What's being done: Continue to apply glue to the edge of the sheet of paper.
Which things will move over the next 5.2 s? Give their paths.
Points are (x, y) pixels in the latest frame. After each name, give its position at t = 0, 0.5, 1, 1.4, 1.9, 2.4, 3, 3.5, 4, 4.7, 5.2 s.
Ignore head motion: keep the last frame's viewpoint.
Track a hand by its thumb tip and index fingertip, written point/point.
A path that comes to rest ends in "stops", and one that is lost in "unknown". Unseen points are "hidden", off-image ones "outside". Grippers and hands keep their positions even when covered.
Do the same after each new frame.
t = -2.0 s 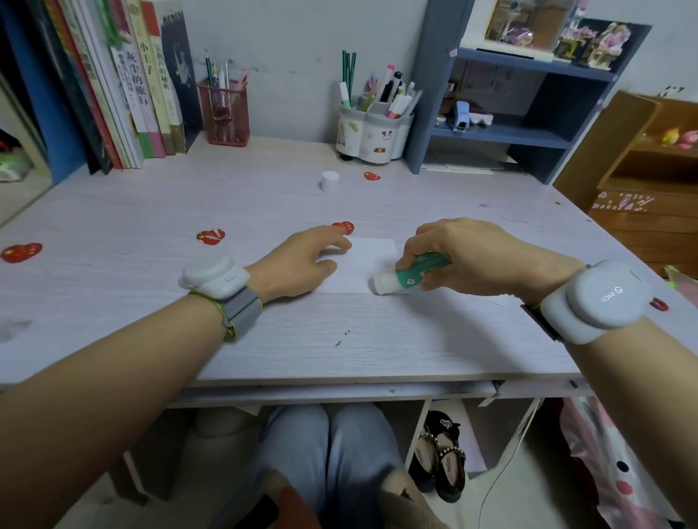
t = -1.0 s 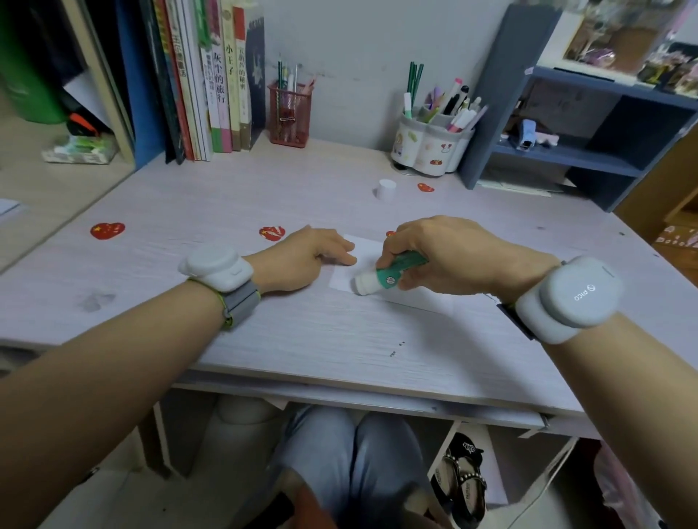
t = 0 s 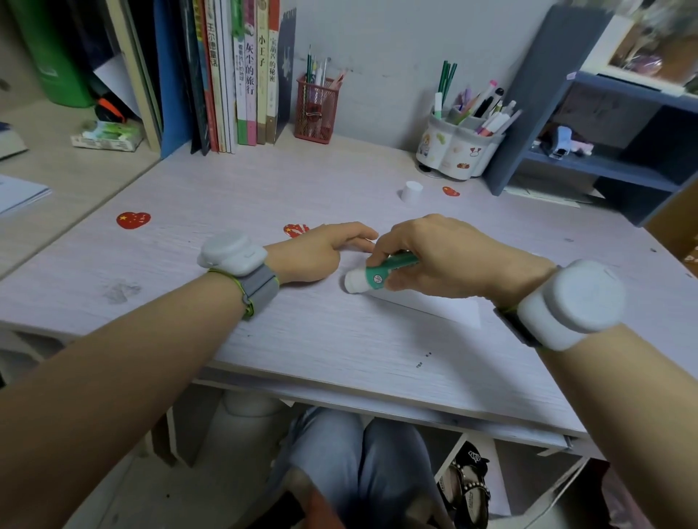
green and white glue stick: (380, 274) (389, 274) (395, 247) (394, 228) (396, 227) (421, 223) (414, 217) (400, 212) (399, 207) (445, 224) (481, 237)
left hand: (321, 259)/(369, 241) (326, 257)/(369, 234) (325, 252)/(359, 217) (327, 251)/(358, 214) (339, 255)/(373, 249) (352, 262)/(383, 269) (352, 264)/(384, 268) (355, 264)/(388, 268) (371, 268)/(384, 270) (405, 263)/(402, 246) (411, 262)/(401, 253)
right hand: (379, 275)/(366, 263) (385, 276)/(375, 267) (391, 248)/(385, 239) (390, 227)/(386, 219) (395, 225)/(384, 215) (412, 212)/(415, 202) (403, 212)/(420, 178) (385, 207)/(405, 188) (384, 202)/(405, 182) (430, 218)/(448, 198) (464, 229)/(483, 203)

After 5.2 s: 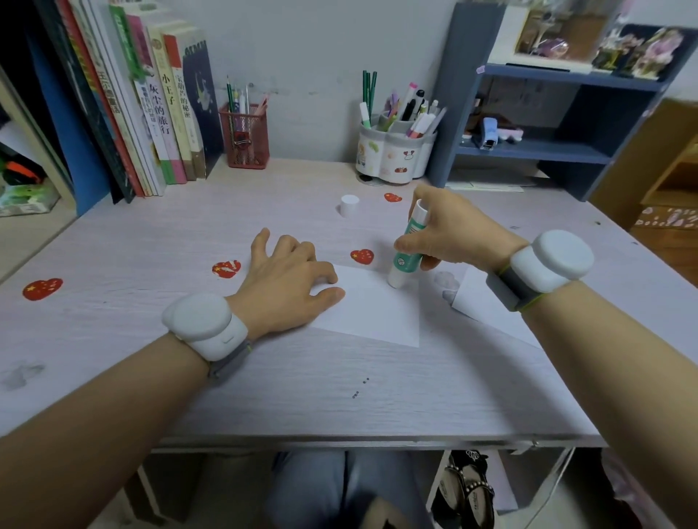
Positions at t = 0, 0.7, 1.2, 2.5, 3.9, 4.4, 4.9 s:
green and white glue stick: (410, 245) (417, 238) (430, 210) (460, 269) (305, 260) (310, 290) (333, 287)
white sheet of paper: (365, 303) (368, 298) (372, 297) (376, 297) (351, 300) (357, 303) (357, 303)
left hand: (345, 283)/(339, 272) (372, 295)/(385, 280) (374, 297)/(381, 281) (372, 295)/(381, 280) (262, 278)/(300, 272) (286, 275)/(298, 277) (314, 296)/(299, 276)
right hand: (392, 240)/(405, 211) (402, 238)/(417, 214) (413, 206)/(431, 185) (439, 260)/(454, 244) (292, 250)/(308, 231) (290, 282)/(308, 261) (314, 274)/(331, 249)

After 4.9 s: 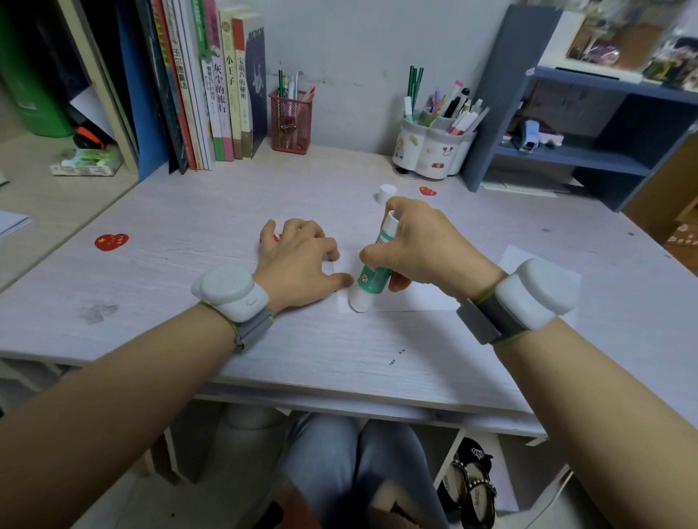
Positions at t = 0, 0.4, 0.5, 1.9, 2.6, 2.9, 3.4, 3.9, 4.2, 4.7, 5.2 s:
green and white glue stick: (376, 263) (410, 261) (423, 261) (372, 241) (457, 247) (463, 229) (366, 230) (419, 233) (450, 232) (421, 225) (387, 244)
left hand: (353, 273)/(338, 254) (350, 272)/(336, 254) (350, 272)/(337, 255) (353, 283)/(341, 254) (354, 283)/(341, 252) (355, 283)/(346, 238) (354, 282)/(346, 254) stops
right hand: (362, 248)/(377, 227) (395, 246)/(416, 232) (406, 246)/(426, 232) (360, 226)/(375, 208) (445, 234)/(464, 220) (452, 219)/(473, 206) (355, 213)/(374, 201) (407, 219)/(425, 202) (437, 222)/(455, 208) (423, 241)/(427, 206) (369, 225)/(385, 217)

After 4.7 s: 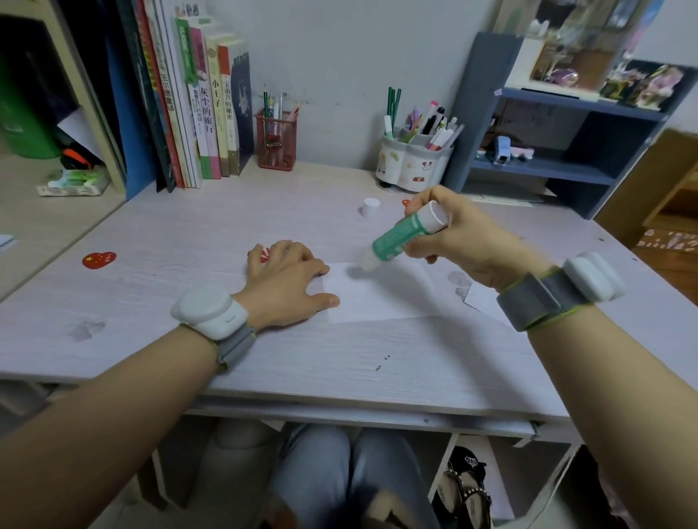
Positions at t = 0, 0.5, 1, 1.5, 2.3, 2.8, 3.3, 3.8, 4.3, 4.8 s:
green and white glue stick: (401, 236) (370, 255) (403, 258) (433, 229) (369, 234) (398, 265) (403, 237) (418, 230) (441, 254) (448, 256)
left hand: (340, 291)/(331, 265) (339, 296)/(333, 268) (336, 300)/(331, 270) (338, 301)/(330, 266) (338, 301)/(328, 260) (338, 301)/(326, 266) (338, 301)/(328, 264) (340, 284)/(381, 272) (358, 274)/(383, 281) (358, 274)/(388, 271)
right hand: (404, 251)/(406, 217) (353, 237)/(368, 229) (380, 242)/(404, 227) (411, 217)/(432, 207) (350, 225)/(367, 218) (378, 246)/(397, 240) (384, 224)/(400, 216) (402, 219)/(418, 214) (422, 242)/(444, 242) (426, 241)/(446, 240)

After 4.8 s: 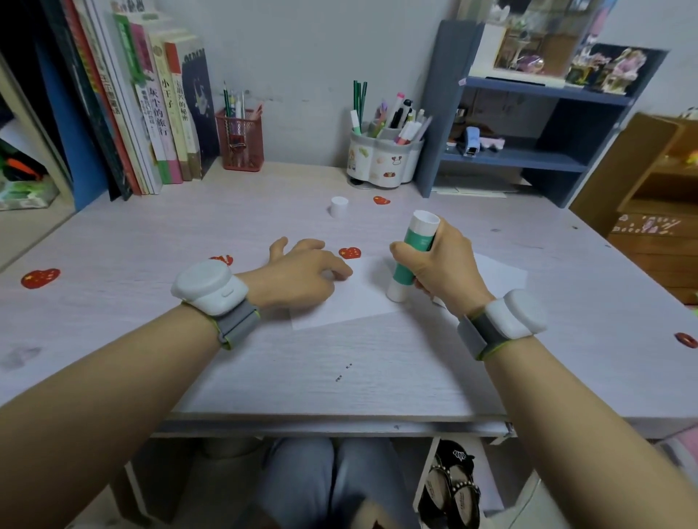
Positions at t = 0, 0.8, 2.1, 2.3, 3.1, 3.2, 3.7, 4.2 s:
green and white glue stick: (412, 255) (383, 223) (282, 234) (272, 232) (285, 258) (285, 263) (285, 286) (311, 280)
white sheet of paper: (350, 291) (342, 290) (323, 292) (320, 292) (327, 297) (327, 299) stops
left hand: (322, 278)/(354, 273) (303, 269)/(333, 242) (274, 283)/(268, 237) (269, 280)/(264, 236) (268, 282)/(257, 240) (270, 283)/(260, 244) (278, 289)/(264, 246) (276, 289)/(263, 246)
right hand: (389, 240)/(409, 239) (367, 213)/(383, 207) (269, 226)/(286, 222) (258, 224)/(275, 218) (270, 248)/(290, 245) (271, 252)/(291, 248) (271, 272)/(294, 268) (298, 259)/(316, 259)

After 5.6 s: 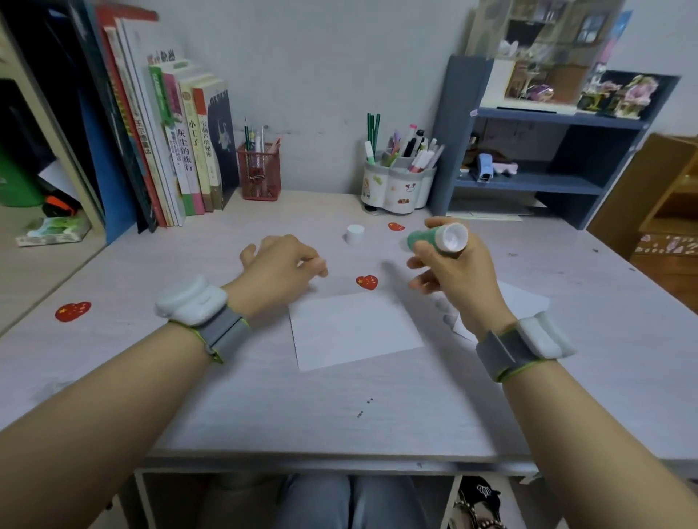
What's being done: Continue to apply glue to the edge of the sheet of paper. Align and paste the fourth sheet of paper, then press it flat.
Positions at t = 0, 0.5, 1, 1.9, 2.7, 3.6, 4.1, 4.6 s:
green and white glue stick: (433, 239) (430, 219) (425, 236) (422, 241) stops
white sheet of paper: (352, 327) (352, 327) (352, 327) (360, 327) (367, 364) (367, 364) (367, 364) hidden
white sheet of paper: (506, 309) (506, 309) (506, 309) (504, 324) (385, 283) (363, 316) (365, 323) (363, 323)
left hand: (320, 256)/(326, 274) (428, 256)/(429, 234) (422, 270)/(414, 247) (390, 308)/(381, 283) (343, 287)/(324, 308) (314, 324)/(303, 338) (317, 335)/(307, 348) (319, 338)/(306, 347)
right hand: (414, 241)/(422, 223) (447, 281)/(426, 210) (490, 282)/(485, 238) (521, 303)/(536, 311) (433, 270)/(452, 295) (407, 323)/(431, 336) (407, 334)/(427, 345) (406, 334)/(427, 345)

